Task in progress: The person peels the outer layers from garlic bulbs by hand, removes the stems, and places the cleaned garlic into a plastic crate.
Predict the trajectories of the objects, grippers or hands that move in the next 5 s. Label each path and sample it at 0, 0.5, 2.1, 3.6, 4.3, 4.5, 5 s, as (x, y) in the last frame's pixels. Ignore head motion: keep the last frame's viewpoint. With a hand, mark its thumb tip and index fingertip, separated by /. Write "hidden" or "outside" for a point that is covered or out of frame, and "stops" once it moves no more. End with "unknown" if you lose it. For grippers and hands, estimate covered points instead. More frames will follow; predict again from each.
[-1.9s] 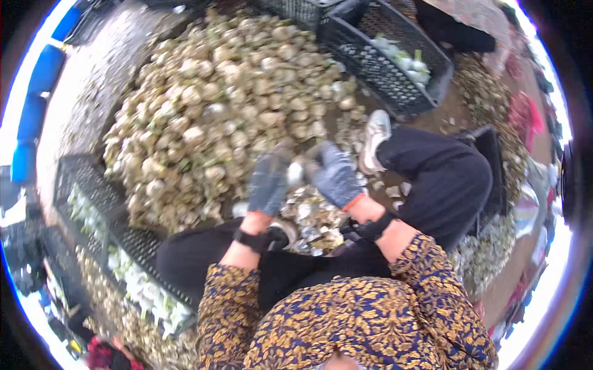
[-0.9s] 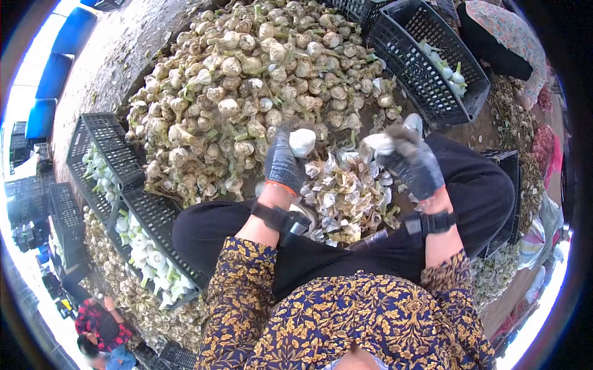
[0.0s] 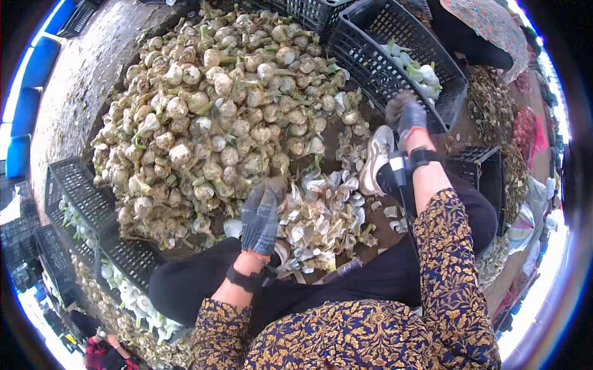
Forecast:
garlic bulb: (360, 129) (352, 131) (271, 204) (273, 201) (265, 210) (269, 233) (275, 233)
left hand: (272, 189)/(279, 183) (282, 183)/(283, 175) (272, 197)/(260, 178) (252, 188)/(270, 177) (240, 183)/(261, 184) (258, 197)/(268, 187) (271, 203)/(278, 190)
right hand: (402, 97)/(393, 99) (358, 126)/(360, 123) (297, 194)/(301, 187) (321, 185)/(312, 177) (304, 194)/(301, 203) (277, 211)/(279, 219) (293, 220)/(291, 218)

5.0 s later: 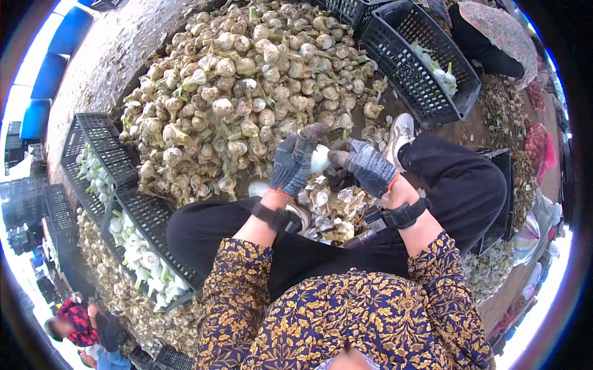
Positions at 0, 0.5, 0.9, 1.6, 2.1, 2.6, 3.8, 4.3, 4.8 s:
garlic bulb: (319, 158) (306, 144) (315, 157) (312, 147) (295, 146) (317, 150) hidden hidden hidden
garlic bulb: (372, 110) (372, 110) (372, 110) (372, 110) (372, 110) (372, 110) (324, 123) (308, 133) (308, 139)
left hand: (315, 138)/(320, 132) (290, 128)/(298, 122) (307, 134)/(314, 126) (294, 129)/(306, 129) (279, 129)/(295, 129) (301, 131)/(310, 129) (303, 122)/(303, 119) (296, 128)/(295, 119) (299, 132)/(298, 123)
right hand: (332, 157)/(328, 161) (351, 150)/(349, 141) (323, 151)/(324, 157) (343, 140)/(346, 132) (345, 154)/(347, 137) (335, 149)/(319, 154) (345, 110)/(340, 111) (318, 126)/(317, 133) (329, 144)/(321, 137)

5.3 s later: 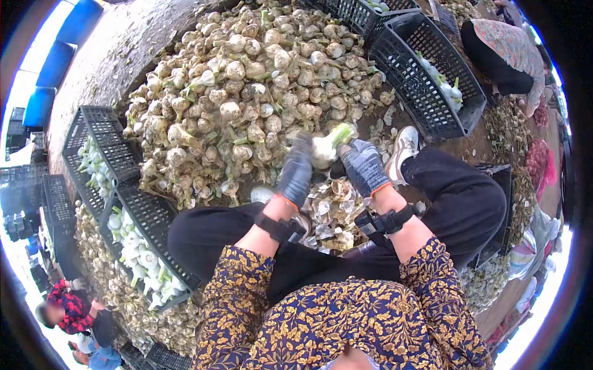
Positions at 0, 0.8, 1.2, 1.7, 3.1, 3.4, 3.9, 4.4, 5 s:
garlic bulb: (322, 151) (320, 155) (314, 153) (303, 149) (317, 156) (303, 154) (305, 160) (326, 155) hidden
left hand: (311, 138)/(316, 137) (308, 143)/(327, 141) (296, 137)/(312, 140) (287, 135)/(302, 136) (300, 139)/(312, 138) (281, 135)/(298, 137) (281, 136)/(303, 140) (310, 144)/(310, 135) (324, 149)/(325, 142)
right hand: (340, 153)/(343, 150) (346, 153)/(343, 146) (337, 160)/(334, 148) (383, 147)/(387, 138) (346, 154)/(349, 143) (349, 173)/(347, 162) (322, 171)/(322, 158) (346, 148)/(327, 158) (387, 97)/(382, 102)

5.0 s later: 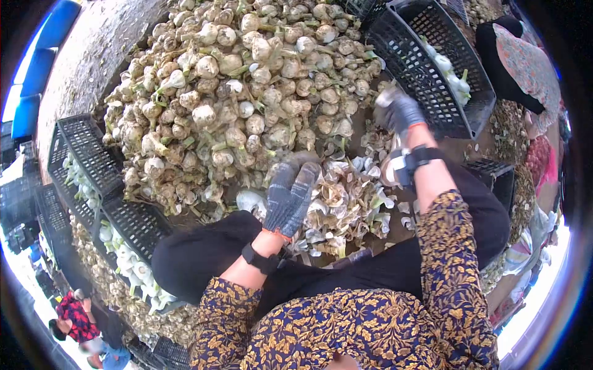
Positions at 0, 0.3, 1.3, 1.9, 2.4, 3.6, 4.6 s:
garlic bulb: hidden (346, 131) (290, 163) (289, 172) (296, 171) (288, 181) (299, 184)
left hand: (309, 170)/(311, 159) (307, 169)/(311, 163) (266, 154)/(270, 138) (277, 161)/(277, 146) (294, 165)/(286, 152) (266, 156)/(285, 161) (281, 157)/(293, 161)
right hand: (388, 93)/(382, 98) (339, 124)/(342, 126) (313, 170)/(312, 162) (313, 182)/(310, 174) (323, 164)/(323, 161) (340, 177)/(337, 166) (324, 184)/(327, 175)

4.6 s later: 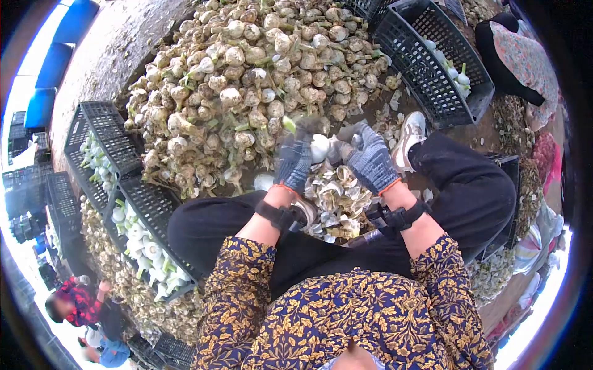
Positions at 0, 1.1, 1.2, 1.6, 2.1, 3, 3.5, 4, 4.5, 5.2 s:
garlic bulb: (319, 148) (323, 152) (322, 152) (320, 150) (295, 140) hidden hidden hidden hidden hidden
garlic bulb: hidden hidden hidden hidden (322, 123) (322, 123) (326, 117) (311, 133) (313, 137) (317, 131)
left hand: (303, 123)/(313, 132) (313, 129)/(315, 128) (311, 126)/(313, 125) (306, 127)/(309, 124) (270, 120)/(288, 117) (306, 132)/(310, 123) (308, 125)/(302, 117) (295, 126)/(299, 116) (302, 132)/(303, 124) (303, 128)/(309, 122)
right hand: (341, 145)/(343, 139) (339, 150)/(341, 143) (344, 144)/(347, 138) (334, 147)/(337, 134) (376, 143)/(377, 133) (364, 82)/(368, 83) (331, 118)/(331, 103) (321, 128)/(322, 125) (327, 143)/(324, 133) (337, 126)/(338, 118)

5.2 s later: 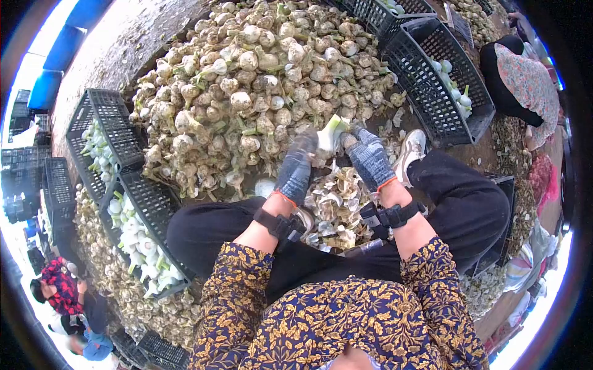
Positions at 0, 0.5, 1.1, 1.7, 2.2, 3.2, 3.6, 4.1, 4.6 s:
garlic bulb: (325, 142) (320, 146) (310, 149) (320, 162) (319, 162) (321, 157) (317, 152) (322, 157) (314, 155)
left hand: (313, 137)/(318, 132) (312, 136)/(316, 133) (292, 129)/(307, 129) (312, 140)/(317, 146) (307, 132)/(314, 141) (311, 138)/(311, 135) (305, 135)/(312, 132) (314, 136)/(320, 132) (298, 132)/(311, 134)
right hand: (345, 137)/(346, 130) (346, 143)/(342, 134) (373, 150)/(380, 137) (340, 152)/(330, 164) (337, 155)/(332, 161) (330, 166)/(332, 162) (358, 141)/(356, 141) (338, 154)/(333, 156) (338, 145)/(325, 151)

